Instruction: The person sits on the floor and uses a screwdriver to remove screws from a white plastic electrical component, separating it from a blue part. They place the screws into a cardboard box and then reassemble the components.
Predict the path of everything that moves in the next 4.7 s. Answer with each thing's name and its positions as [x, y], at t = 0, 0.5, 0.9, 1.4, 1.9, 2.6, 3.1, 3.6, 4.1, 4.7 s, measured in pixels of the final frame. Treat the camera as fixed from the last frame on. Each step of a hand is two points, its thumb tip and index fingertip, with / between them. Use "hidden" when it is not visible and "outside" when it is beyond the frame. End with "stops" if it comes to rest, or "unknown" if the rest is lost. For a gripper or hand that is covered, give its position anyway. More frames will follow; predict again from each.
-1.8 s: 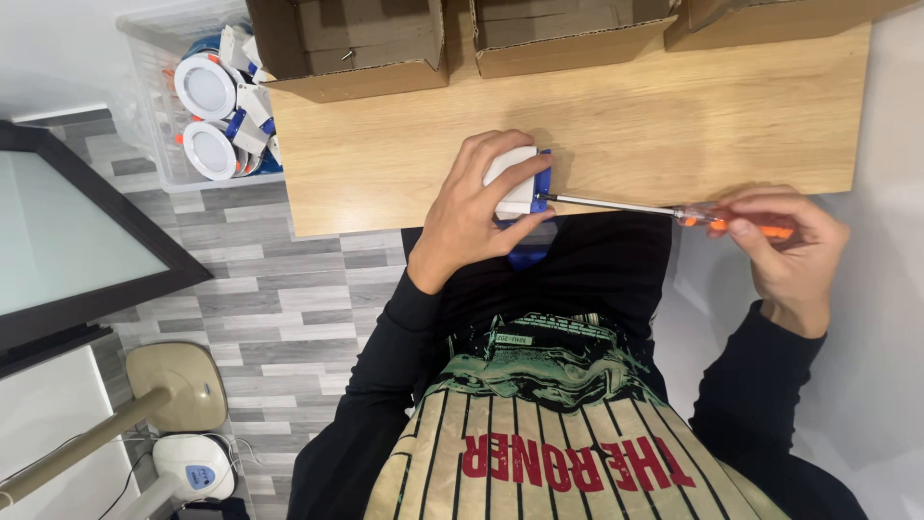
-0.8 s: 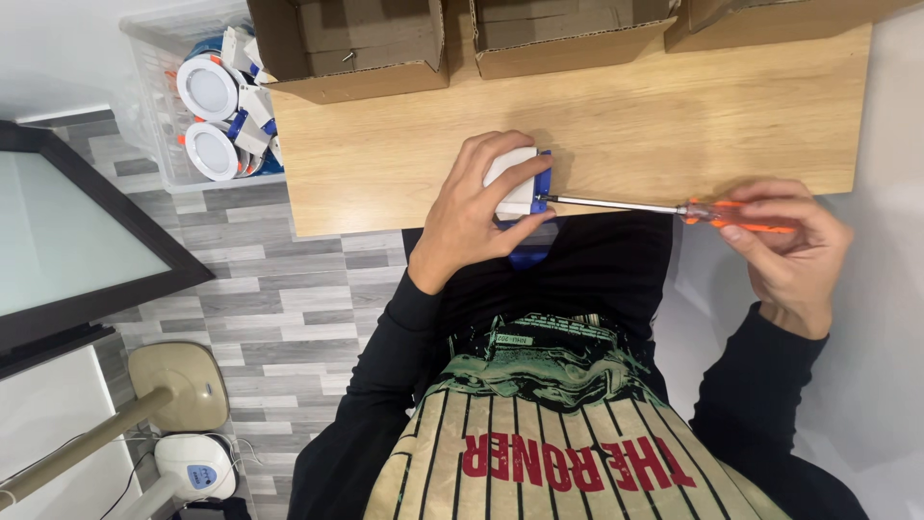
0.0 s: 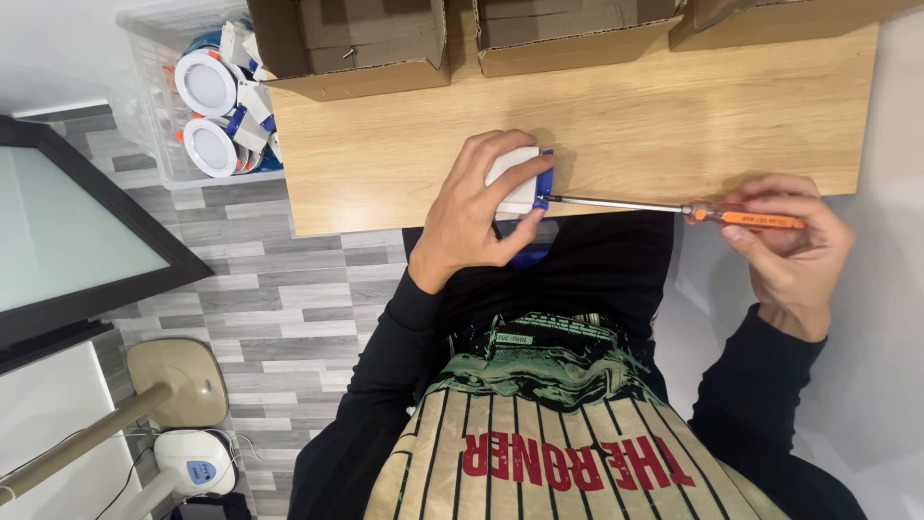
orange-handled screwdriver: [681, 209] [680, 217] [680, 212] [680, 210] [686, 206] [699, 201] [718, 193] [718, 194] [706, 201] [696, 208]
small metal screw: [544, 198] [543, 199] [542, 197] [542, 196] [545, 195] [475, 112] [429, 81] [377, 46] stops
left hand: [544, 204]/[549, 161] [538, 199]/[549, 161] [537, 198]/[548, 161] [535, 195]/[547, 161] [545, 190]/[547, 161] [479, 122]/[461, 118] [440, 81]/[415, 91] [556, 201]/[535, 144] [563, 203]/[541, 164] [558, 198]/[546, 174]
right hand: [720, 231]/[753, 208] [738, 223]/[740, 214] [751, 230]/[744, 196] [737, 227]/[753, 213] [741, 229]/[767, 217] [759, 227]/[786, 214] [792, 218]/[809, 206] [819, 214]/[807, 203] [801, 217]/[803, 207] [785, 219]/[784, 207]

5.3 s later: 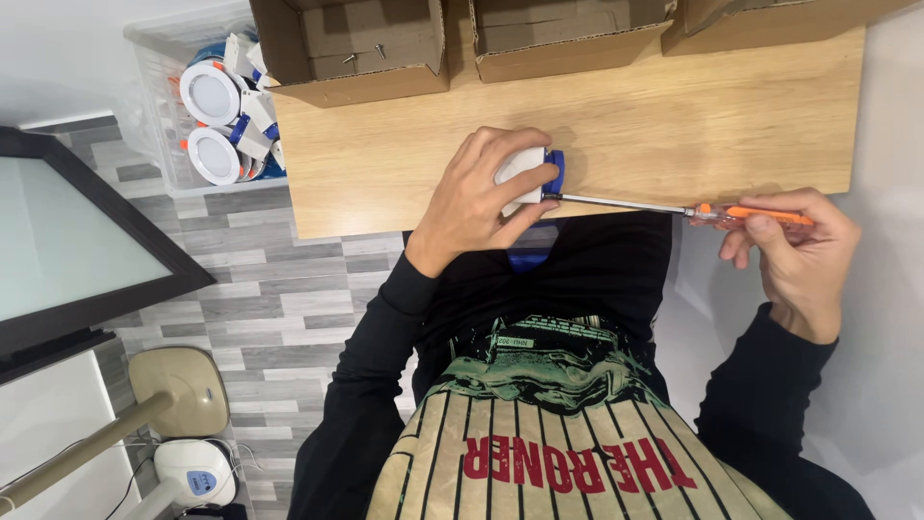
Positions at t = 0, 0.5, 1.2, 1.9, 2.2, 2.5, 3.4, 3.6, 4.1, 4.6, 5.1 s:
left hand: [558, 196]/[553, 175] [556, 198]/[557, 174] [555, 197]/[559, 173] [551, 197]/[559, 174] [547, 195]/[559, 174] [548, 197]/[560, 174] [542, 196]/[561, 173] stops
right hand: [751, 214]/[749, 205] [746, 233]/[758, 212] [746, 216]/[743, 211] [757, 194]/[739, 211] [740, 218]/[755, 208] [734, 230]/[763, 208] [766, 207]/[748, 194] [751, 202]/[744, 206] [732, 230]/[763, 193] [747, 216]/[762, 203] [762, 195]/[750, 208]

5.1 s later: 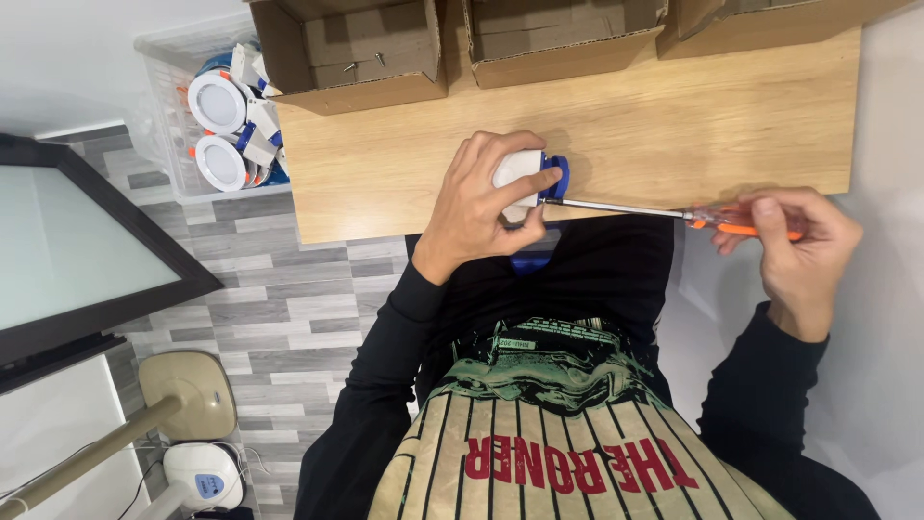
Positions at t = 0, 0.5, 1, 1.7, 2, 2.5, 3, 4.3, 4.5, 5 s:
orange-handled screwdriver: [681, 215] [686, 209] [682, 215] [681, 214] [683, 215] [695, 217] [707, 213] [724, 196] [719, 200] [699, 208]
small metal screw: [543, 201] [543, 200] [541, 200] [540, 199] [540, 199] [546, 198] hidden [355, 23] stops
left hand: [536, 202]/[557, 174] [536, 200]/[554, 175] [535, 199]/[554, 177] [536, 198]/[550, 176] [537, 199]/[552, 177] [550, 199]/[551, 178] [551, 193]/[549, 183] [561, 215]/[541, 155] [560, 206]/[543, 163] [548, 195]/[544, 181]
right hand: [757, 195]/[747, 208] [739, 227]/[774, 209] [737, 218]/[744, 211] [757, 200]/[732, 199] [740, 219]/[747, 213] [755, 230]/[767, 223] [773, 231]/[788, 224] [807, 215]/[820, 206] [805, 215]/[815, 206] [782, 221]/[792, 207]

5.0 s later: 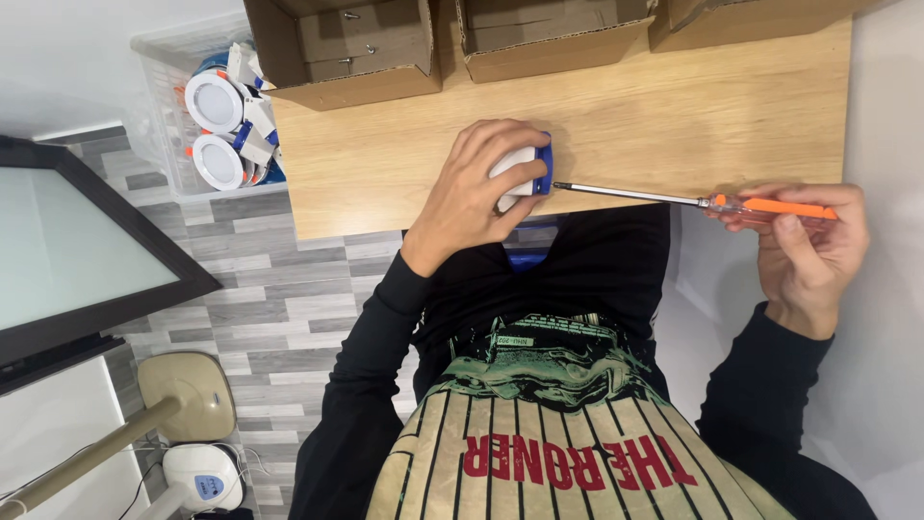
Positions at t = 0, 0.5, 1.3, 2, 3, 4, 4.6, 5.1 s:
orange-handled screwdriver: [699, 202] [687, 201] [675, 204] [674, 206] [678, 199] [680, 199] [680, 203] [690, 203]
right hand: [782, 214]/[791, 200] [767, 213]/[777, 199] [742, 214]/[750, 206] [728, 202]/[738, 199] [721, 219]/[758, 195] [731, 223]/[763, 210] [748, 203]/[751, 200] [759, 214]/[769, 208]

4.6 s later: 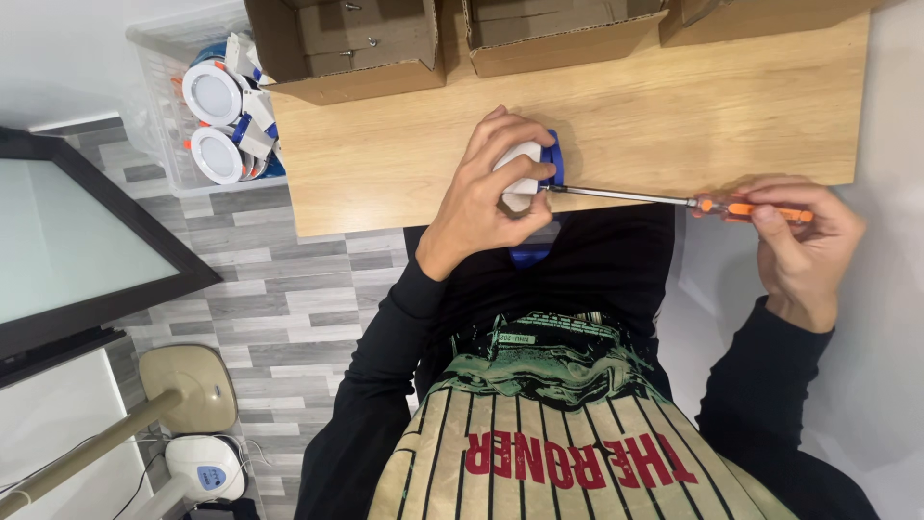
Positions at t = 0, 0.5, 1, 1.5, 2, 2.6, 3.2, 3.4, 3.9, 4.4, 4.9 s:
orange-handled screwdriver: [686, 202] [696, 202] [712, 184] [701, 139] [634, 109] [634, 115] [635, 121] stops
blue socket part with black core: [554, 160] [549, 164] [551, 163] [551, 163] [552, 168] [535, 173] [533, 167] [541, 166] [574, 182] [594, 123] hidden
thin black gasket ring: hidden hidden hidden hidden hidden hidden hidden hidden [596, 181] [710, 125] outside
left hand: [544, 189]/[549, 179] [553, 190]/[551, 177] [526, 160]/[521, 158] [398, 58]/[377, 77] [559, 198]/[566, 131] [566, 212]/[558, 141] [562, 206]/[557, 153] [570, 211]/[559, 158] [585, 230]/[586, 171] [612, 171]/[588, 99] unknown
right hand: [755, 203]/[758, 199] [766, 213]/[776, 207] [785, 199]/[794, 196] [759, 152]/[770, 153] [673, 128]/[687, 96] [667, 133]/[676, 118] [662, 135]/[677, 106] [648, 139]/[670, 105] [594, 146]/[595, 142] [775, 91]/[763, 101] [848, 24]/[842, 12]

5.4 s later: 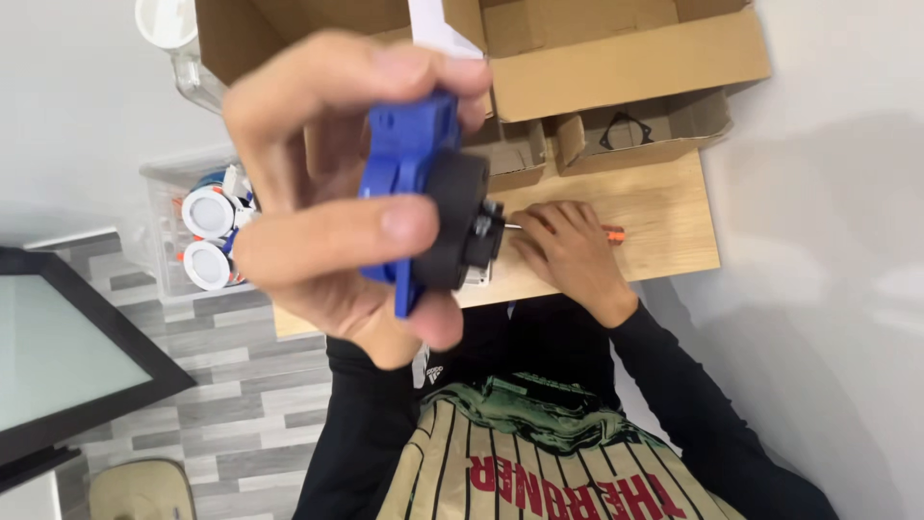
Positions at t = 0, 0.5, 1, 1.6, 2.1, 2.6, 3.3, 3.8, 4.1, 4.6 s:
orange-handled screwdriver: [531, 228] [557, 193] [561, 133] [487, 110] [503, 110] [553, 152] [528, 123] [537, 120] [537, 114] [528, 134]
blue socket part with black core: [427, 207] outside [106, 215] [107, 160] [195, 151] [278, 162] [239, 137] [260, 130] [260, 123] [233, 141]
left hand: [452, 310]/[427, 219] outside [108, 186]/[256, 144] [97, 124]/[246, 109] [191, 88]/[304, 113] [259, 123]/[364, 148] [220, 79]/[333, 102] [238, 71]/[344, 91] [232, 75]/[334, 81] [193, 90]/[309, 98]
right hand: [515, 237]/[514, 219] [578, 194]/[551, 177] [617, 88]/[569, 88] [535, 55]/[470, 94] [563, 56]/[474, 106] [570, 141]/[515, 143] [594, 79]/[509, 126] [583, 81]/[484, 124] [583, 71]/[490, 115] [576, 93]/[492, 144]

